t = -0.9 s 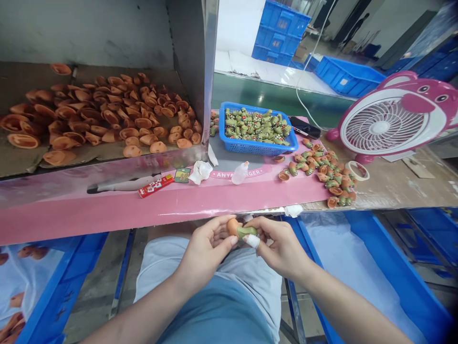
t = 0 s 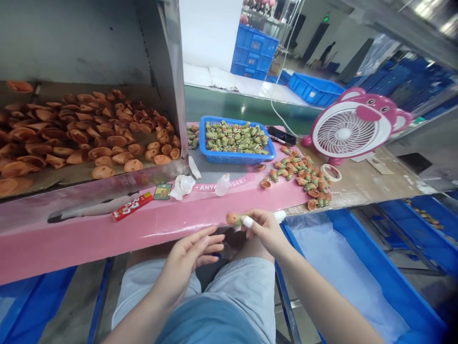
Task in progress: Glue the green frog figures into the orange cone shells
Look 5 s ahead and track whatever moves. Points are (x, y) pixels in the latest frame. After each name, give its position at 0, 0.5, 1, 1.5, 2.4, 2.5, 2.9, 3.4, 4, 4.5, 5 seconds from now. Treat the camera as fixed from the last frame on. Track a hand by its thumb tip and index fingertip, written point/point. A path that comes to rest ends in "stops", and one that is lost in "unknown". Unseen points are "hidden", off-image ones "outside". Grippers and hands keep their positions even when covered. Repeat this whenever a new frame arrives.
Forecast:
clear plastic glue bottle: (223, 184) (223, 184) (217, 186) (251, 208) (254, 266) (255, 265) (253, 266) (248, 267) (243, 267) (245, 268) (243, 258)
green frog with orange shell attached: (236, 221) (268, 176) stops
orange cone shell: hidden hidden hidden (170, 214) (203, 243) (203, 242) (201, 242) stops
left hand: (211, 235)/(217, 227) (167, 228)/(173, 215) (142, 115)/(141, 112) (172, 208)/(173, 208) (206, 239)/(206, 237) (206, 239)/(206, 237) (203, 237)/(204, 237) stops
right hand: (243, 216)/(240, 219) (261, 187)/(263, 176) (213, 192)/(218, 181) (251, 214)/(257, 202) (248, 272)/(258, 246) (249, 271)/(257, 247) (247, 270)/(255, 249) (243, 274)/(252, 247) (239, 276)/(246, 247) (241, 273)/(247, 250) (241, 262)/(245, 244)

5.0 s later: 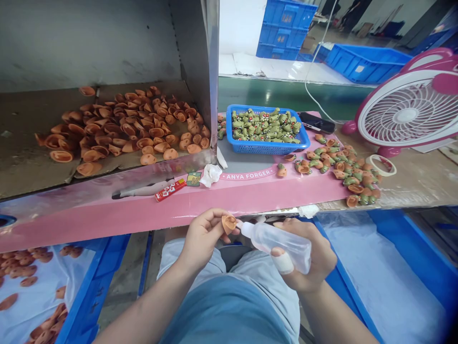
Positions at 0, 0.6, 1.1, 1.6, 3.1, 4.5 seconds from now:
clear plastic glue bottle: (278, 245) (259, 185) (244, 174) stops
orange cone shell: (229, 224) (203, 205) (197, 207) (190, 209) (223, 220) (228, 232)
green frog figure: hidden hidden hidden hidden (231, 220) (240, 227)
left hand: (231, 220)/(232, 219) (210, 203)/(208, 201) unknown
right hand: (274, 248)/(279, 231) (257, 193)/(261, 183) (258, 172)/(255, 154) (251, 119)/(255, 116) (246, 225)/(230, 220) (255, 231)/(238, 227)

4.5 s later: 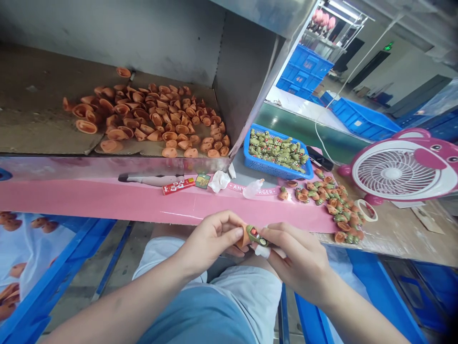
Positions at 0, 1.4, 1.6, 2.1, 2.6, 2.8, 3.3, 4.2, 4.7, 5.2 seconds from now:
orange cone shell: (243, 239) (248, 234) (249, 238) (250, 232) (250, 233) (250, 235) (250, 236) (245, 228) (272, 199) (280, 194)
green frog figure: (256, 236) (262, 234) (261, 238) (265, 241) (265, 242) (267, 245) (267, 246) (256, 234) (279, 202) (286, 198)
left hand: (248, 230)/(247, 234) (234, 245)/(245, 233) (240, 241)/(248, 238) (251, 246)/(250, 221) (251, 246)/(250, 223) (250, 250)/(251, 225) (246, 249)/(236, 206) (250, 230)/(238, 201) (218, 210)/(216, 192) (211, 111)/(211, 107)
right hand: (268, 243)/(256, 236) (261, 240)/(263, 237) (261, 239)/(262, 242) (263, 250)/(261, 240) (265, 251)/(261, 239) (266, 254)/(261, 243) (264, 256)/(258, 245) (254, 236)/(249, 239) (283, 203)/(279, 200) (246, 191)/(257, 179)

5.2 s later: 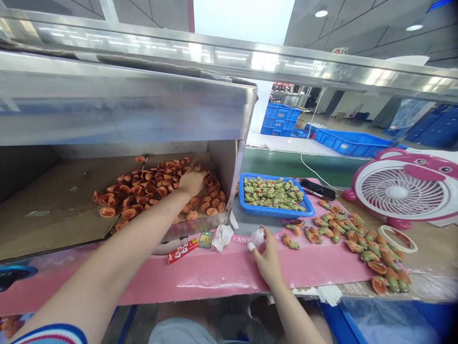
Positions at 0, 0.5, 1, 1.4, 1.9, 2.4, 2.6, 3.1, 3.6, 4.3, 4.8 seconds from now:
clear plastic glue bottle: (258, 238) (270, 236) (309, 293) outside outside outside outside outside outside outside outside
orange cone shell: hidden (199, 192) (237, 300) (241, 313) (241, 315) (237, 308) stops
left hand: (208, 175)/(208, 172) (203, 195)/(202, 191) (243, 297)/(237, 278) (244, 306)/(244, 304) (243, 308)/(244, 306) (239, 302)/(240, 299) (241, 304)/(242, 302) (241, 305)/(244, 303) (239, 304)/(242, 302) (238, 301)/(239, 299) (242, 302)/(243, 301)
right hand: (253, 243)/(261, 228) (266, 240)/(270, 234) (311, 295)/(310, 284) outside/(323, 331) outside/(306, 333) outside/(304, 337) outside/(306, 334) outside/(299, 329) outside/(299, 330) outside/(299, 330) outside/(297, 323)

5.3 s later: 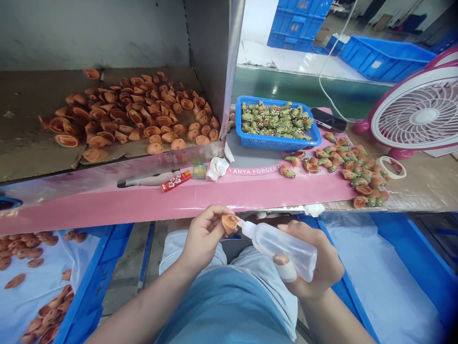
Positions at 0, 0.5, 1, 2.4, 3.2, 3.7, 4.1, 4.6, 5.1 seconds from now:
clear plastic glue bottle: (282, 247) (279, 246) (269, 177) (244, 165) stops
orange cone shell: (230, 223) (231, 224) (216, 206) (197, 208) (239, 222) (239, 221) (240, 222) (240, 225) (242, 225)
left hand: (232, 219)/(233, 216) (232, 220)/(235, 218) (221, 204)/(219, 200) (203, 201)/(202, 201) (242, 218)/(245, 216) (243, 218)/(244, 219) (244, 218)/(245, 221) (242, 219)/(244, 217) (247, 220)/(246, 220)
right hand: (272, 255)/(285, 230) (271, 251)/(280, 230) (268, 184)/(272, 175) (270, 103)/(268, 97) (273, 229)/(253, 219) (270, 229)/(249, 223) (267, 230)/(249, 224) (272, 229)/(252, 220) (275, 230)/(255, 222)

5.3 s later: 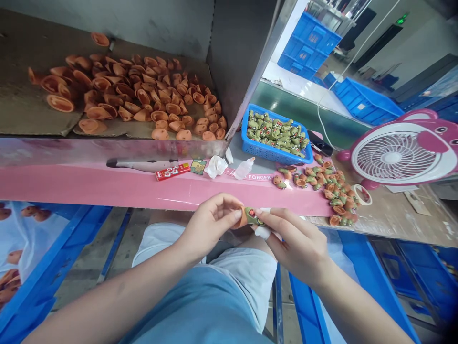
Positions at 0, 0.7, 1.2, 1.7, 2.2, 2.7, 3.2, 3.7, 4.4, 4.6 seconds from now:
orange cone shell: (241, 217) (243, 210) (238, 210) (239, 207) (239, 207) (239, 209) (238, 207) (242, 205) (272, 166) (272, 166)
green frog figure: (253, 217) (255, 212) (251, 215) (253, 216) (253, 217) (253, 217) (248, 216) (251, 207) (277, 170) (277, 170)
left hand: (244, 212)/(243, 210) (233, 218)/(249, 206) (236, 210)/(243, 205) (244, 219)/(243, 197) (246, 218)/(243, 199) (247, 219)/(244, 201) (245, 212)/(245, 200) (239, 208)/(243, 202) (196, 116)/(201, 112) (192, 106)/(198, 107)
right hand: (268, 227)/(255, 215) (261, 218)/(262, 210) (256, 221)/(256, 210) (257, 223)/(256, 215) (257, 223)/(255, 217) (259, 224)/(256, 218) (254, 218)/(254, 219) (263, 198)/(256, 213) (258, 183)/(266, 169) (242, 180)/(252, 164)

